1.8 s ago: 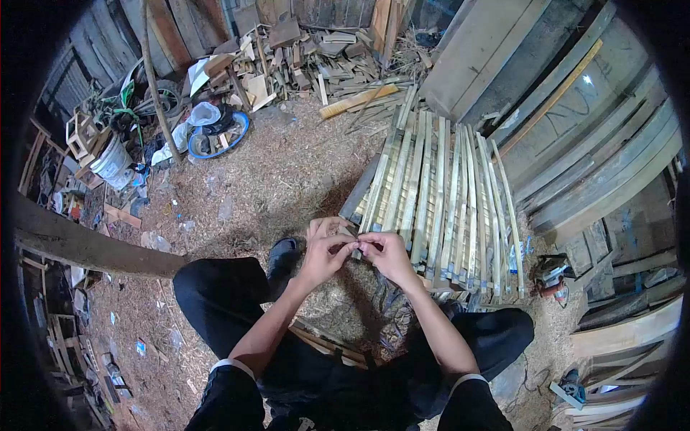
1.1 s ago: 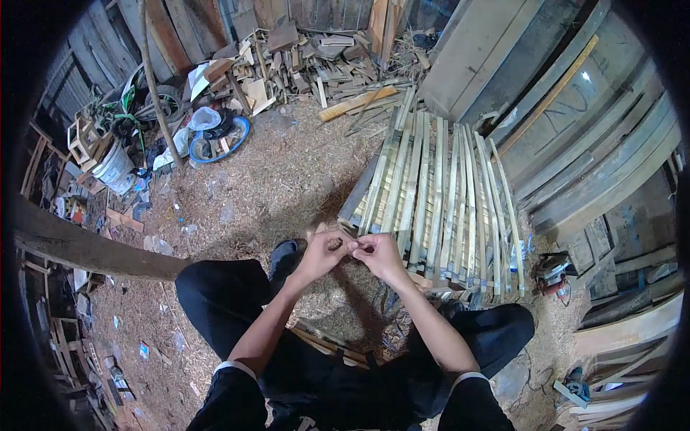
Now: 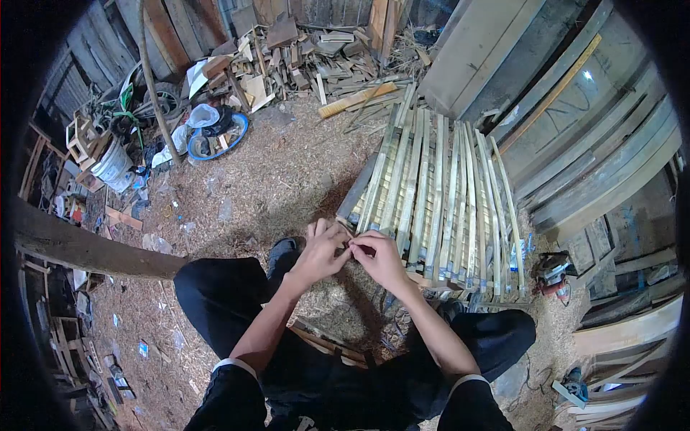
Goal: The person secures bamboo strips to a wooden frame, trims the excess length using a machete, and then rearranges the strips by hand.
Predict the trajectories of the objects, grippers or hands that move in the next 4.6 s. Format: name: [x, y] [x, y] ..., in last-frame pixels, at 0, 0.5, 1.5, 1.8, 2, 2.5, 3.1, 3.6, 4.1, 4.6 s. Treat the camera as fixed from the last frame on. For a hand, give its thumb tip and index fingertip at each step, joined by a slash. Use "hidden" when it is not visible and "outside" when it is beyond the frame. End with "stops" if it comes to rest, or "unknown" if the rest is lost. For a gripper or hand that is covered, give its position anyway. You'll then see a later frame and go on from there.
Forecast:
left hand: [351, 253]/[348, 243] [348, 251]/[347, 244] [347, 257]/[351, 243] [348, 253]/[351, 241] [349, 253]/[349, 241] [345, 252]/[354, 240] [339, 250]/[335, 244] [343, 256]/[340, 246] [346, 261]/[340, 256] [350, 262]/[345, 254]
right hand: [354, 248]/[350, 242] [355, 252]/[352, 244] [358, 259]/[355, 250] [356, 258]/[354, 249] [358, 257]/[356, 249] [359, 258]/[357, 250] [362, 250]/[364, 248] stops

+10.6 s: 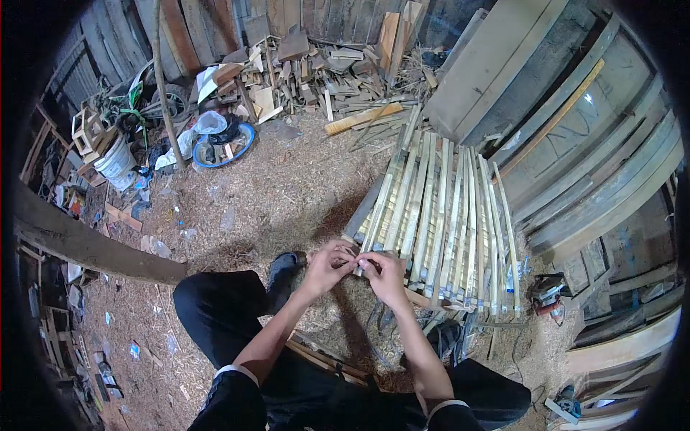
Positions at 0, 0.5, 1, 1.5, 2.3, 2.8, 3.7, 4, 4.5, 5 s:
left hand: [356, 262]/[352, 250] [354, 265]/[349, 244] [352, 266]/[353, 254] [350, 265]/[356, 258] [348, 270]/[347, 263] [348, 274]/[344, 268] [356, 275]/[348, 274] stops
right hand: [360, 262]/[357, 259] [359, 266]/[358, 261] [357, 267]/[359, 260] [358, 265]/[359, 261] [366, 263]/[368, 263] [372, 266]/[374, 263] [371, 263]/[378, 264] stops

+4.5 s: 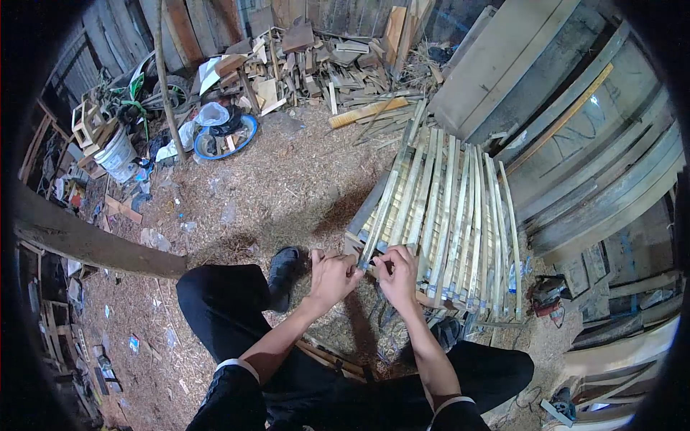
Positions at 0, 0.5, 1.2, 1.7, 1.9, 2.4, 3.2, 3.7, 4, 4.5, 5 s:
left hand: [360, 273]/[351, 271] [359, 273]/[350, 271] [359, 272]/[350, 271] [358, 271]/[348, 272] [360, 272]/[349, 271] [353, 262]/[351, 254] [359, 274]/[353, 267] [359, 271]/[352, 265] [360, 271]/[353, 266] [356, 269]/[352, 259] [361, 272]/[355, 261]

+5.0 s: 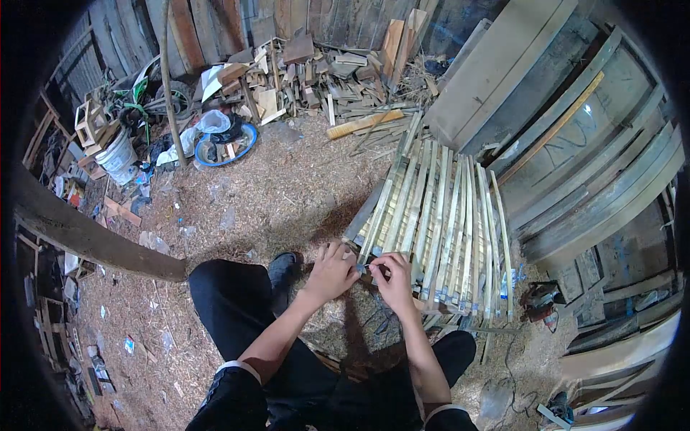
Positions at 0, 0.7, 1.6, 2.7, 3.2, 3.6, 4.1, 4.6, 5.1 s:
right hand: [372, 266]/[375, 263] [370, 262]/[376, 263] [371, 262]/[376, 264] [373, 260]/[378, 263] [369, 265]/[373, 258] [371, 266]/[375, 265] [365, 266]/[369, 263] [363, 275]/[366, 269] [360, 280]/[364, 278]

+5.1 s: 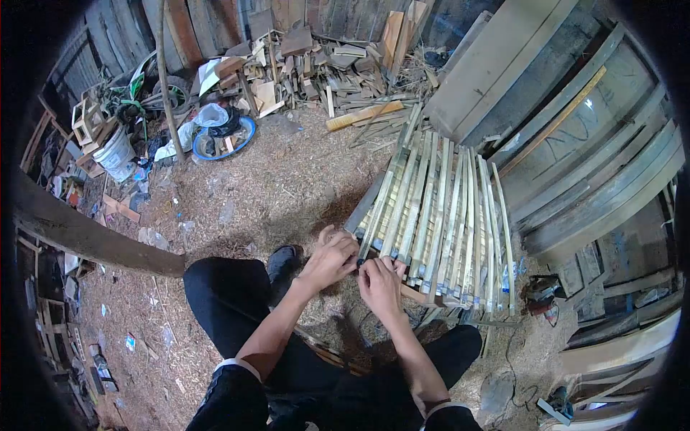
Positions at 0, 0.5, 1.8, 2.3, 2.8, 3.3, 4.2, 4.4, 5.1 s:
machete with black handle: [465, 317] [465, 317] [465, 317] [465, 317] [465, 317] [465, 317] [491, 330] [520, 329] [434, 244]
left hand: [354, 262]/[356, 252] [354, 264]/[354, 255] [356, 261]/[359, 255] [351, 258]/[351, 256] [375, 240]/[380, 227] [466, 349]/[481, 344] [469, 344]/[485, 338] [482, 349]/[499, 343] [355, 274]/[364, 251]
right hand: [361, 273]/[365, 271] [361, 280]/[364, 280] [390, 283]/[397, 270] [361, 273]/[366, 268] [396, 283]/[403, 279] [480, 346]/[489, 342] [465, 350]/[479, 350] [489, 351]/[504, 353] [444, 292]/[457, 272]

